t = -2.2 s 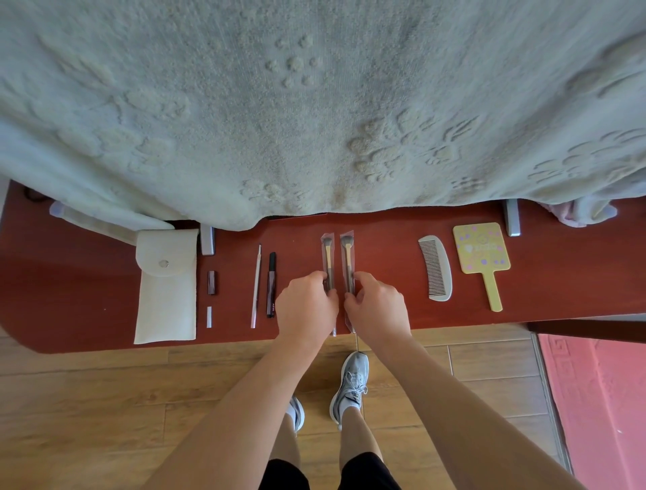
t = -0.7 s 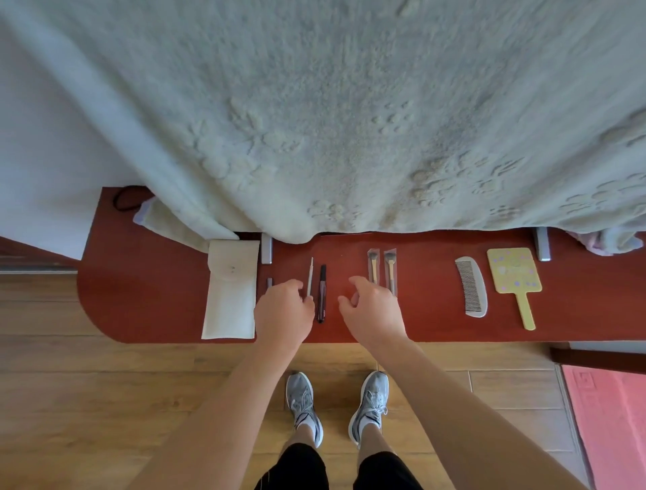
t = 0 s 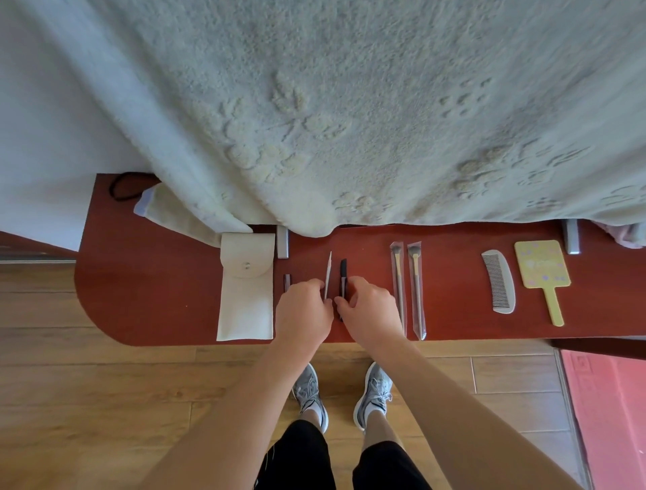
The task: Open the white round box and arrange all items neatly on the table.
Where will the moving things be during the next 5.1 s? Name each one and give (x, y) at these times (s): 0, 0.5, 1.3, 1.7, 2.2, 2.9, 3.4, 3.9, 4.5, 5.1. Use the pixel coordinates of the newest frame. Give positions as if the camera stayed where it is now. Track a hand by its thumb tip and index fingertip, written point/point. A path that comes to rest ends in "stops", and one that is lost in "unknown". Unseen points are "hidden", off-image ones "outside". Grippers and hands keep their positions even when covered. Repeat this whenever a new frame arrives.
thin white makeup pencil: (327, 283) (332, 282) (370, 291) (375, 291) (378, 292) (378, 291) (379, 291) (373, 290) stops
black makeup pen: (343, 283) (352, 283) (384, 284) stops
left hand: (330, 291)/(325, 279) (335, 292)/(332, 281) (372, 296)/(366, 279) (378, 297)/(370, 279) (380, 298)/(372, 279) (378, 297)/(372, 280) (379, 296)/(370, 278) (365, 296)/(353, 276) (299, 316)/(287, 283) (292, 325)/(287, 290)
right hand: (340, 292)/(345, 280) (351, 295)/(353, 292) (383, 294)/(384, 290) (387, 294)/(388, 286) (388, 295)/(388, 285) (386, 294)/(385, 288) (386, 292)/(389, 285) (381, 288)/(388, 276) (305, 293)/(309, 257) (291, 296)/(284, 261)

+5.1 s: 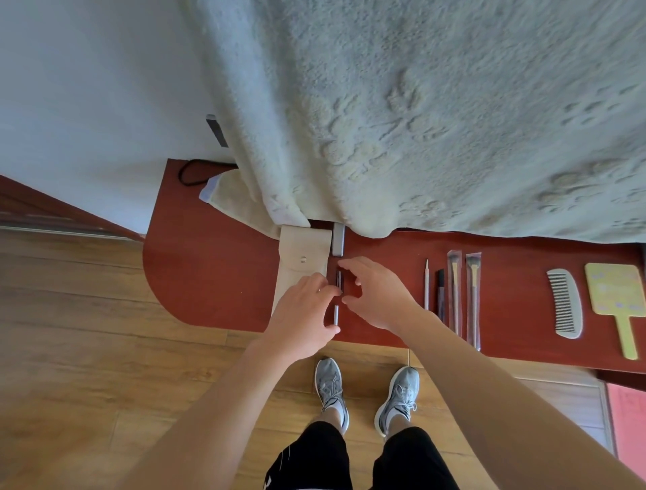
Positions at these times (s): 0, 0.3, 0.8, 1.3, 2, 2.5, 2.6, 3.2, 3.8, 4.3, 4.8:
small dark cap: (339, 280) (340, 280) (342, 283) (373, 280) (414, 282) stops
small white cap: (336, 315) (335, 316) (336, 316) (360, 317) (408, 321) (413, 320) stops
left hand: (344, 323)/(341, 288) (343, 323)/(339, 291) (343, 321)/(340, 297) (370, 321)/(366, 299) (418, 325)/(412, 301) (423, 323)/(417, 298) (422, 323)/(416, 299) (421, 324)/(415, 299) (421, 323)/(416, 298) (419, 323)/(413, 292) (407, 310)/(399, 281)
right hand: (344, 294)/(339, 258) (343, 294)/(337, 259) (343, 294)/(337, 260) (373, 288)/(370, 255) (415, 289)/(411, 257) (414, 288)/(411, 255) (414, 287)/(411, 254) (414, 288)/(412, 256) (416, 289)/(413, 256) (416, 290)/(414, 254) (431, 291)/(430, 252)

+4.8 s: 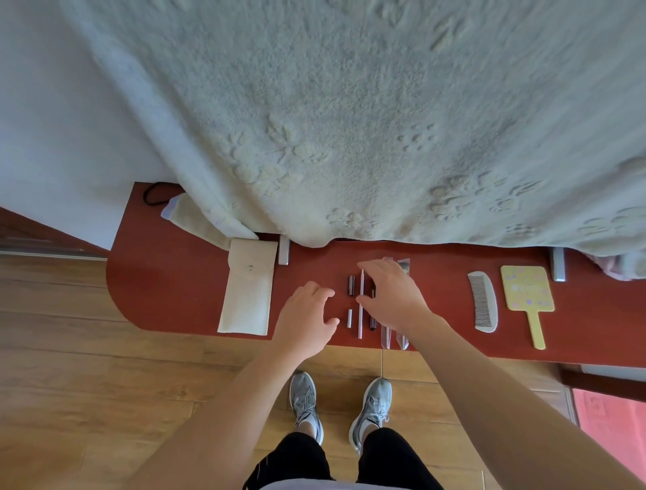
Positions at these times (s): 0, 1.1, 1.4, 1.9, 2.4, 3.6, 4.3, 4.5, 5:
cream snap pouch: (248, 287) (251, 281) (251, 282) (250, 283) (289, 294) (315, 294) stops
left hand: (339, 310)/(334, 284) (276, 300)/(256, 273) (275, 298)/(255, 271) (270, 298)/(255, 271) (308, 305)/(291, 278) (331, 302)/(316, 275) stops
right hand: (359, 292)/(359, 258) (417, 325)/(425, 283) stops

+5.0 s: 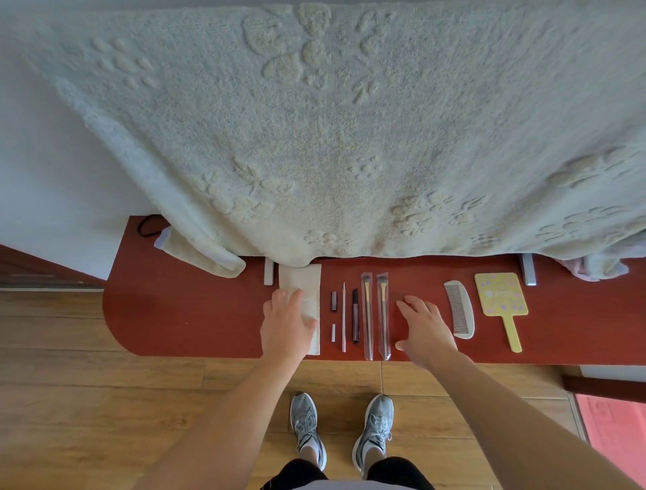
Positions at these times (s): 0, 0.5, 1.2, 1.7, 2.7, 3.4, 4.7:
white comb: (460, 309) (460, 309) (460, 309) (460, 309) (460, 309) (464, 306) (413, 307)
yellow hand mirror: (502, 298) (502, 298) (502, 298) (502, 298) (502, 298) (503, 297) (456, 297)
left hand: (311, 320)/(303, 295) (311, 320)/(304, 294) (314, 317)/(297, 289) (316, 310)/(304, 279) (470, 325)/(454, 287) (485, 326)/(462, 298) (426, 325)/(409, 298)
right hand: (395, 337)/(400, 295) (395, 338)/(400, 295) (396, 338)/(400, 294) (398, 338)/(400, 293) (499, 321)/(509, 298) (513, 329)/(515, 307) (465, 330)/(461, 304)

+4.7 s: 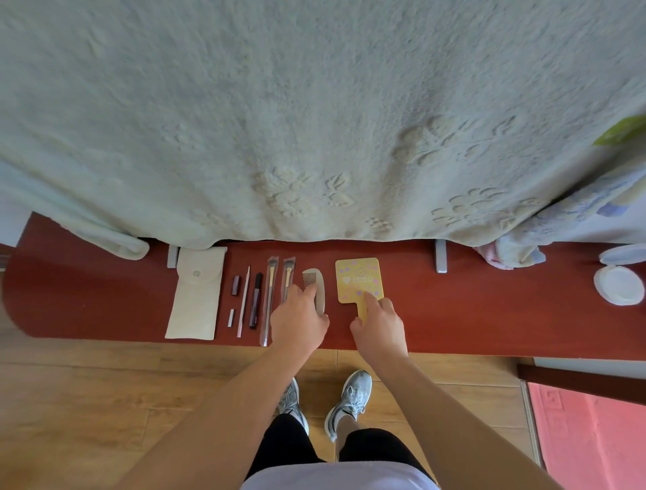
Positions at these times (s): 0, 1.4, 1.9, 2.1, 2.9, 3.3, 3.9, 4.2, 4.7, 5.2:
left hand: (325, 311)/(312, 284) (323, 309)/(309, 279) (322, 309)/(309, 278) (321, 309)/(309, 276) (323, 309)/(310, 278) (325, 307)/(311, 278) (323, 300)/(310, 272) (323, 292)/(313, 271) (291, 276)/(285, 255) (249, 272)/(250, 255)
right hand: (361, 317)/(364, 290) (350, 317)/(357, 293) (351, 316)/(357, 293) (352, 316)/(357, 293) (351, 317)/(357, 292) (351, 314)/(358, 293) (349, 306)/(360, 284) (353, 298)/(362, 277) (342, 278)/(357, 264) (310, 287)/(329, 267)

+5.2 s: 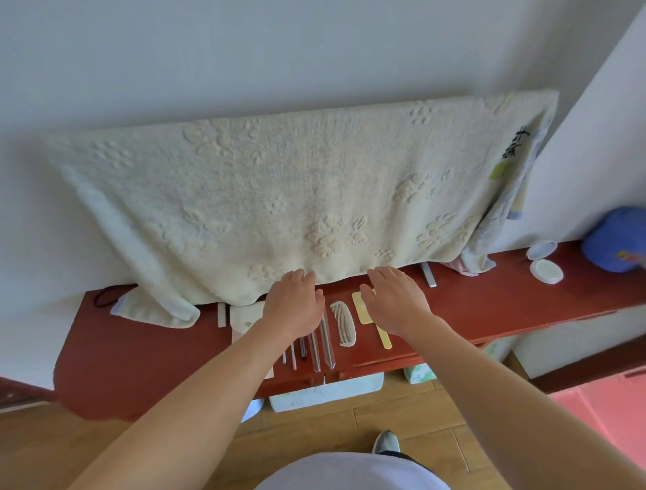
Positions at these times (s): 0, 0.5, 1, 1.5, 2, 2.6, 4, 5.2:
left hand: (318, 288)/(311, 281) (332, 294)/(327, 288) (404, 316)/(396, 298) (495, 337)/(479, 311) (518, 301)/(506, 285) (563, 281)/(548, 271) (560, 280)/(532, 256) (538, 298)/(517, 272)
right hand: (365, 284)/(369, 275) (397, 297)/(399, 303) (489, 329)/(481, 326) (593, 361)/(578, 352) (602, 321)/(595, 315) (643, 300)/(634, 294) (580, 262)/(577, 252) (545, 282)/(548, 265)

